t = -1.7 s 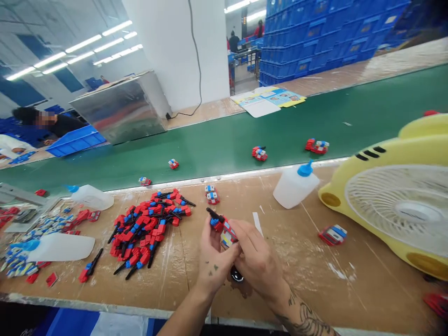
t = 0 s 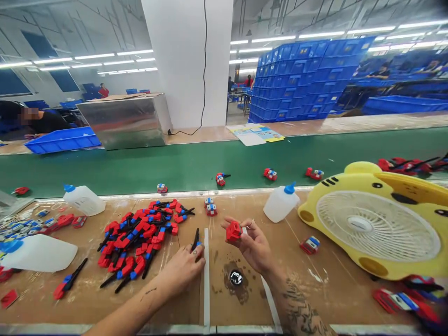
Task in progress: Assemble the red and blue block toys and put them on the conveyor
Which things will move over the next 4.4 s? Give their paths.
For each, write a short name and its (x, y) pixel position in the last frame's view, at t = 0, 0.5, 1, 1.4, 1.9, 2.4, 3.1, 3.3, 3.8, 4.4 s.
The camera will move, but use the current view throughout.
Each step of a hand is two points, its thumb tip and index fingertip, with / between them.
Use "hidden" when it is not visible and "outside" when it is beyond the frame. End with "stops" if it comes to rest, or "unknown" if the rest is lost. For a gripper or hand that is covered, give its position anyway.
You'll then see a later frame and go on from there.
red, white and blue toy body: (234, 232) (261, 248) (266, 257) (264, 256) (245, 257) (227, 215) (209, 182) (206, 177) stops
red and blue toy arm with black rod: (196, 244) (190, 244) (230, 292) (231, 289) (223, 255) (219, 204) (205, 172) stops
red, white and blue toy body: (162, 189) (162, 189) (162, 189) (162, 189) (162, 189) (162, 189) (197, 181) (215, 175) (254, 227) (265, 245)
red and blue toy arm with black rod: hidden hidden hidden hidden hidden hidden (186, 213) (186, 213) (190, 215) (233, 292)
left hand: (196, 268)/(202, 264) (193, 253)/(193, 250) (226, 287)/(242, 293) (224, 282)/(243, 287) (231, 264)/(228, 245) (237, 216)/(222, 196) (204, 176)/(203, 171) (196, 179)/(195, 174) (187, 219)/(192, 216) (219, 292)/(241, 295)
right hand: (243, 232)/(241, 227) (266, 244)/(256, 235) (267, 259)/(263, 243) (265, 267)/(262, 245) (244, 271)/(245, 244) (231, 225)/(230, 208) (198, 188)/(197, 184) (218, 179)/(217, 177) (263, 228)/(246, 216) (262, 252)/(254, 234)

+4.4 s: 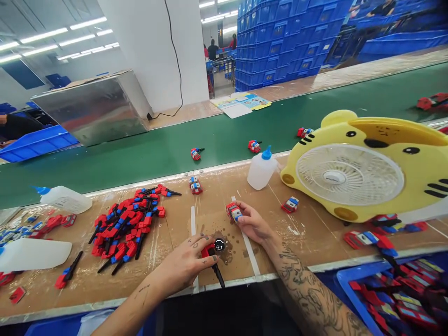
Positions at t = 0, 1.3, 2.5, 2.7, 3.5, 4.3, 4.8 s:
red, white and blue toy body: (234, 213) (211, 213) (184, 158) stops
red and blue toy arm with black rod: (212, 258) (197, 207) (184, 151) stops
red, white and blue toy body: (196, 189) (196, 189) (204, 180) (206, 174) (237, 211) (241, 214) (222, 221)
red and blue toy arm with black rod: hidden (166, 191) (166, 191) (168, 192) (202, 249) (220, 249) (205, 217)
left hand: (200, 260)/(220, 259) (207, 213)/(202, 205) (174, 178)/(179, 170) (164, 196)/(172, 193) (202, 256)/(209, 242) (208, 253)/(222, 251) (208, 233)/(206, 219)
right hand: (238, 219)/(232, 205) (210, 223)/(209, 206) (199, 187)/(202, 182) (203, 179)/(204, 175) (245, 210)/(239, 204) (242, 219)/(237, 208) (222, 240)/(221, 214)

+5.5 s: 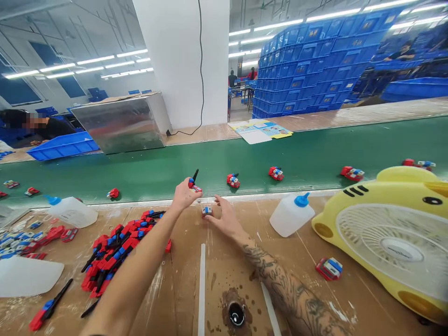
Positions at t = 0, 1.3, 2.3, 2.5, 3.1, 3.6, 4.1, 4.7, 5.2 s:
red, white and blue toy body: (196, 189) (234, 185) stops
red and blue toy arm with black rod: (192, 181) (233, 180) stops
red, white and blue toy body: (207, 212) (239, 257) (256, 288) (254, 288) (252, 287) (228, 275) (215, 188) (226, 185) (226, 185)
red and blue toy arm with black rod: hidden (192, 240) (218, 331) (220, 331) (208, 280) (211, 261) (214, 177) (226, 179) (226, 179)
red, white and blue toy body: (113, 194) (113, 194) (113, 194) (113, 194) (113, 194) (113, 194) (113, 194) (143, 191) (160, 190)
left hand: (201, 194)/(195, 184) (188, 252)/(194, 243) outside outside (227, 310)/(222, 277) (233, 289)/(216, 254) (217, 193)/(213, 181) (182, 196)/(185, 184) (148, 215)/(151, 210)
right hand: (207, 218)/(212, 197) (248, 273)/(240, 243) (256, 314)/(258, 280) (257, 315)/(257, 273) (262, 319)/(261, 280) (231, 294)/(233, 277) (236, 231)/(242, 219) (233, 230)/(235, 227) (161, 195)/(167, 186)

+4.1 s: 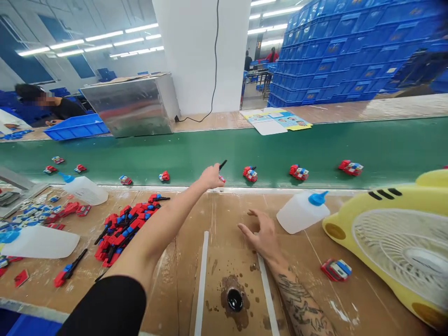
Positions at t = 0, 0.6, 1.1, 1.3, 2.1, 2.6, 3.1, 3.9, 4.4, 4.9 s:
red, white and blue toy body: (221, 179) (232, 177) stops
red and blue toy arm with black rod: (221, 168) (233, 172) stops
red, white and blue toy body: (165, 176) (165, 177) (166, 177) (167, 176) (259, 274) (271, 273) (267, 274) (233, 206) (234, 188) (234, 177)
red and blue toy arm with black rod: hidden hidden (155, 196) (143, 186) (222, 328) (236, 326) (232, 273) (227, 194) (223, 170) (232, 171)
red, white and blue toy body: (126, 180) (126, 180) (126, 180) (126, 180) (126, 180) (126, 180) (126, 180) (126, 180) (126, 180) (175, 181)
left hand: (223, 184)/(220, 172) (188, 185)/(191, 173) (154, 201)/(157, 196) (151, 193)/(151, 190) (210, 316)/(227, 323) (226, 322)/(235, 327) (230, 289)/(232, 268) (241, 209)/(233, 195) (227, 177)/(224, 174) (158, 203)/(164, 199)
right hand: (241, 224)/(247, 212) (238, 223)/(239, 220) (168, 182)/(173, 174) (170, 182)/(172, 177) (272, 271)/(254, 251) (279, 274)/(263, 254) (275, 283)/(258, 253) (237, 236)/(246, 212) (230, 235)/(230, 216) (176, 181)/(177, 174)

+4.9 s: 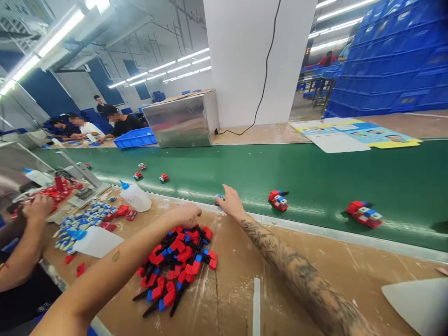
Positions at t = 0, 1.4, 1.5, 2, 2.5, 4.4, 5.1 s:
red, white and blue toy body: (220, 200) outside outside outside outside hidden (293, 200)
red and blue toy arm with black rod: hidden (238, 267) (235, 265) (221, 266) outside (280, 187) (296, 193)
left hand: (199, 221)/(205, 217) (256, 311)/(252, 290) (253, 305)/(251, 290) (230, 296)/(231, 294) outside (287, 211)/(280, 196) (213, 235)/(216, 225)
right hand: (219, 198)/(220, 190) outside outside outside outside (326, 295)/(344, 269) (253, 223)/(256, 209)

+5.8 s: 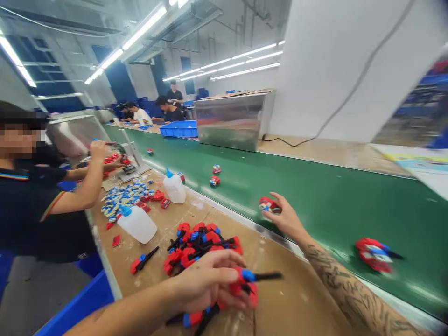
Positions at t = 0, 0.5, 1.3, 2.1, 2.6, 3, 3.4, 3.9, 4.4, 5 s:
red, white and blue toy body: (267, 205) hidden hidden hidden outside outside (393, 297) (396, 265) stops
red and blue toy arm with black rod: (246, 277) outside outside outside outside (350, 291) (373, 270) (394, 252) stops
red, white and blue toy body: (215, 181) (215, 181) (215, 181) (215, 181) (215, 181) (215, 181) (215, 181) (272, 197) (285, 227) hidden
red and blue toy arm with black rod: hidden hidden hidden hidden hidden hidden hidden hidden (248, 236) outside

